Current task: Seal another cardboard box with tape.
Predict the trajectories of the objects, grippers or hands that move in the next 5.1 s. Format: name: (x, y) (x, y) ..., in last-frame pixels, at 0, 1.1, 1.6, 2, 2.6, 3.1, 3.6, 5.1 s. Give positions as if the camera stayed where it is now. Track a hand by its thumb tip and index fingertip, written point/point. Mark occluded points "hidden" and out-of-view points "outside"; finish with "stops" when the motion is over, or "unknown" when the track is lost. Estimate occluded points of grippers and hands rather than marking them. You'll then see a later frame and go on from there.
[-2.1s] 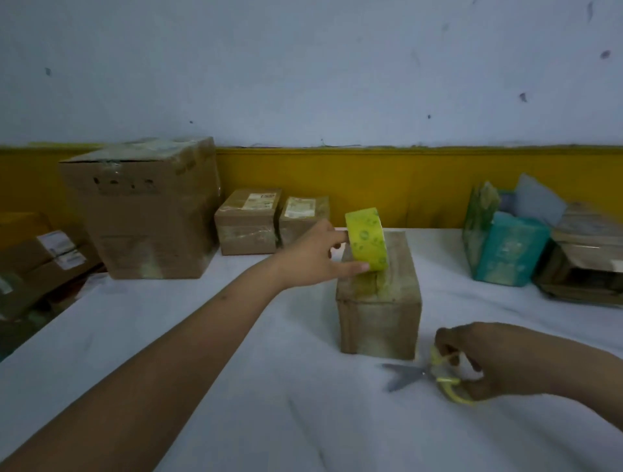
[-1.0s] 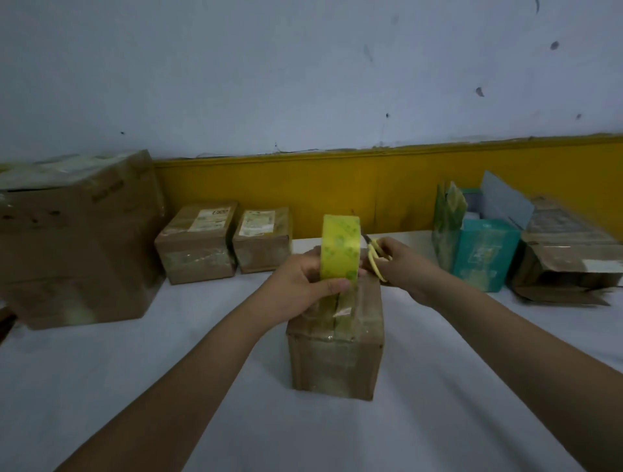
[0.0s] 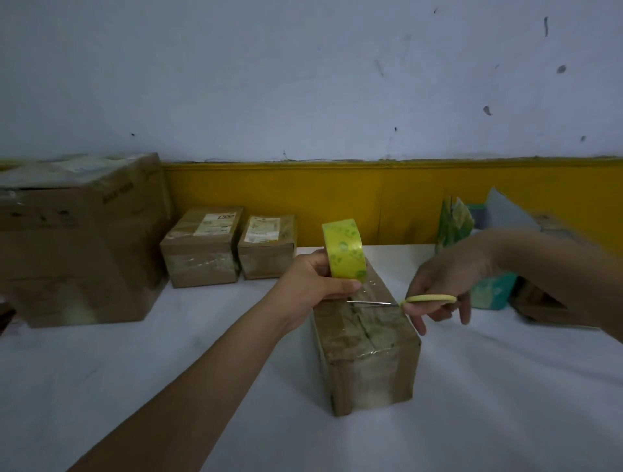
yellow tape roll: (345, 251) (340, 233) (344, 240) (313, 224) (196, 394) outside outside outside
yellow-handled scissors: (403, 302) (440, 326) (440, 330) stops
left hand: (359, 288)/(359, 263) (358, 261)/(356, 244) (361, 271)/(355, 251) (313, 271)/(313, 245) (98, 399)/(119, 393) outside outside outside/(205, 434)
right hand: (398, 308)/(420, 332) (455, 345)/(462, 340) (377, 326)/(366, 300) (338, 178)/(350, 172) (224, 375)/(211, 373) outside outside outside

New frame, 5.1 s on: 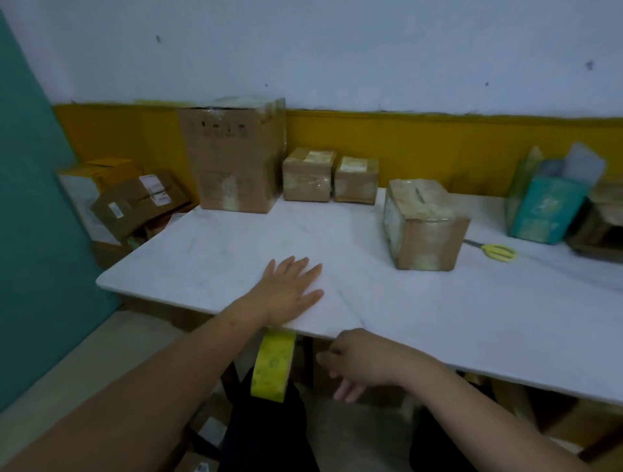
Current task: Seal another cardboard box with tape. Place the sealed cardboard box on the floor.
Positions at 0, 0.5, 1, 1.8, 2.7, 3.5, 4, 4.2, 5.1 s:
small brown taped cardboard box: (424, 224) (428, 223) (426, 180) (425, 187) (436, 176) (418, 171) (413, 174) stops
teal box with airplane print: (549, 199) (549, 199) (549, 199) (549, 199) (549, 199) (549, 199) (544, 177) (516, 153) (341, 216)
left hand: (320, 291)/(318, 261) (432, 202)/(420, 201) (424, 185)/(414, 179) (404, 186)/(412, 190) (429, 200)/(413, 169) (410, 184)/(417, 161) (456, 186)/(470, 167) (482, 148)/(462, 113) (218, 285)/(210, 289)
right hand: (317, 352)/(328, 372) (437, 200)/(449, 209) (432, 190)/(445, 171) (451, 166)/(441, 169) (459, 164)/(439, 170) (436, 166)/(434, 159) (579, 143)/(576, 147) (559, 116)/(555, 117) (256, 249)/(266, 267)

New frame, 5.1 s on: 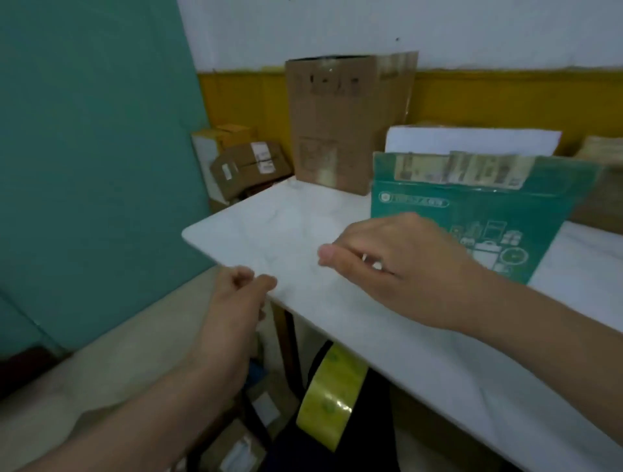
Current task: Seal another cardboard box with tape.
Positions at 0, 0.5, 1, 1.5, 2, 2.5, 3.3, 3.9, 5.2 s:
yellow tape roll: (332, 397) (327, 423) (311, 338) (411, 268) (549, 214) (535, 190) (487, 220) (477, 179) (464, 229)
teal box with airplane print: (472, 209) (472, 209) (472, 209) (472, 209) (467, 197) (468, 194) (453, 186) (466, 180) (461, 193)
left hand: (275, 274)/(265, 275) (351, 346)/(355, 364) (357, 265)/(356, 293) (420, 202)/(420, 217) (461, 182)/(462, 177) (468, 210)/(461, 199) (463, 204)/(466, 169) (458, 184)/(475, 171) (479, 199)/(467, 189)
right hand: (322, 239)/(336, 267) (328, 318)/(309, 313) (359, 230)/(323, 293) (414, 187)/(426, 194) (505, 189)/(518, 188) (530, 186)/(496, 194) (456, 166)/(466, 176) (471, 116)/(479, 127) (465, 174)/(472, 176)

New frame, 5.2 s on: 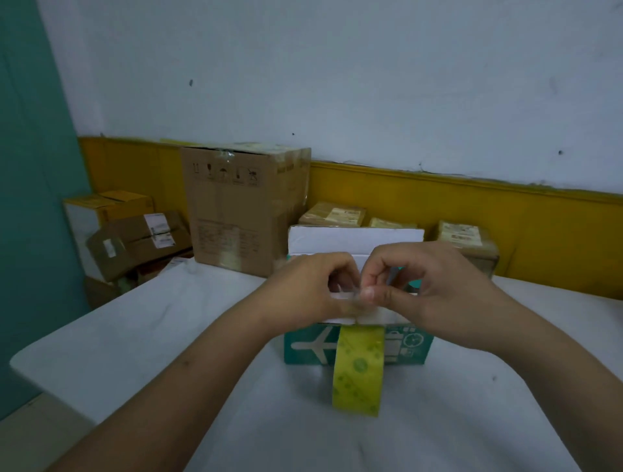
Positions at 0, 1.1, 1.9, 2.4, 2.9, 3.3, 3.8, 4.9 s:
yellow tape roll: (359, 370) (383, 360) (377, 360) (372, 356) (363, 353) (359, 378) (362, 365) (381, 334)
left hand: (372, 305)/(361, 291) (362, 308)/(338, 296) (358, 298)/(332, 299) (360, 288)/(341, 297) (373, 292)/(346, 304) (350, 295)/(371, 272) (325, 306)/(379, 284) (366, 252)/(353, 261)
right hand: (356, 291)/(362, 296) (341, 281)/(344, 283) (334, 289)/(330, 286) (381, 250)/(371, 257) (370, 303)/(341, 330) (341, 336)/(320, 377) (342, 353)/(326, 383) (364, 305)/(345, 342)

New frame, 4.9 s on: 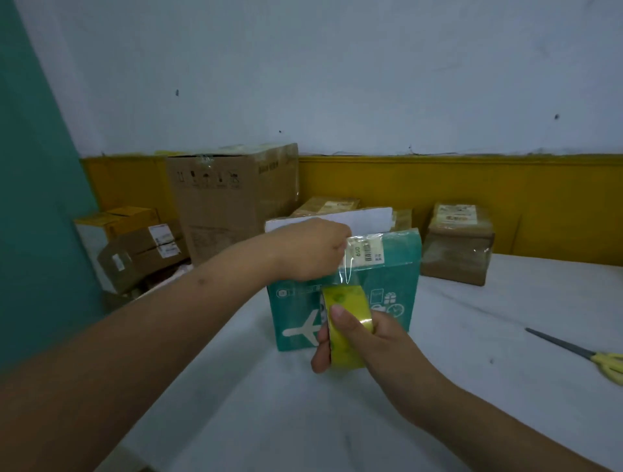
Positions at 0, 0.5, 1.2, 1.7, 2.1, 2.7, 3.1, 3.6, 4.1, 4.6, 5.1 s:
yellow tape roll: (348, 326) (342, 347) (358, 355) (358, 355) (346, 347) (348, 344) (351, 343) (353, 346) (337, 357) (213, 413) outside
yellow-handled scissors: (592, 356) (592, 356) (608, 361) (565, 318) (415, 317) (381, 291) (383, 295) (422, 306) (441, 356) stops
teal box with airplane print: (344, 282) (345, 283) (326, 285) (353, 284) (338, 277) stops
left hand: (345, 243)/(334, 254) (373, 273)/(337, 275) (447, 267)/(434, 211) (323, 268)/(326, 258) (351, 305)/(324, 297) (358, 304)/(350, 304) (361, 303)/(351, 304) (365, 309)/(359, 306) (344, 339)/(347, 310) (236, 382)/(242, 344) outside/(115, 399)
right hand: (334, 297)/(318, 336) (317, 315)/(312, 347) (615, 367)/(619, 370) (572, 330)/(577, 333) (415, 342)/(408, 324) (380, 300)/(389, 311) (387, 303)/(388, 314) (425, 327)/(404, 302) (413, 320)/(425, 311) (222, 326)/(227, 309) (124, 406)/(144, 411)

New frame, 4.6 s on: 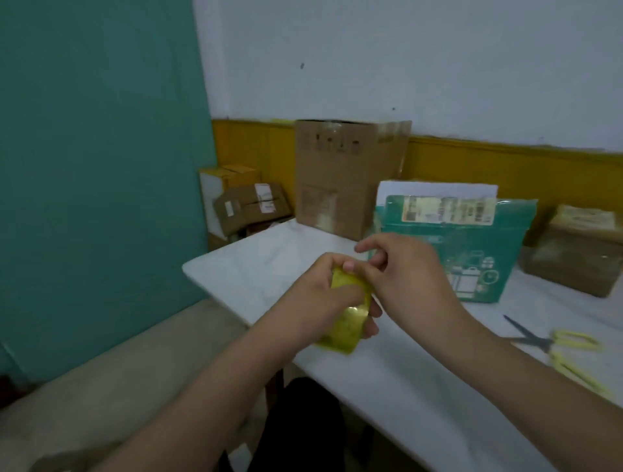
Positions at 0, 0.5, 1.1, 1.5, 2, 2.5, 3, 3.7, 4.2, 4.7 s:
yellow tape roll: (347, 311) (225, 392) (269, 391) (269, 390) hidden hidden hidden hidden hidden hidden
teal box with airplane print: (450, 244) (450, 244) (450, 244) (450, 244) (437, 249) (437, 245) (441, 242) (459, 244) (456, 249) (452, 262)
left hand: (361, 298)/(365, 273) (273, 341)/(259, 292) (284, 320)/(250, 282) (296, 280)/(276, 252) (427, 208)/(420, 213) (451, 237)/(433, 203) (449, 226)/(439, 207) (435, 212)/(435, 187) (414, 208)/(409, 174) (410, 211)/(424, 206)
right hand: (349, 256)/(353, 246) (273, 295)/(284, 303) (280, 317)/(298, 294) (314, 279)/(311, 267) (471, 214)/(458, 213) (443, 234)/(451, 206) (447, 220)/(447, 215) (447, 224)/(454, 230) (483, 208)/(476, 188) (480, 218)/(462, 206)

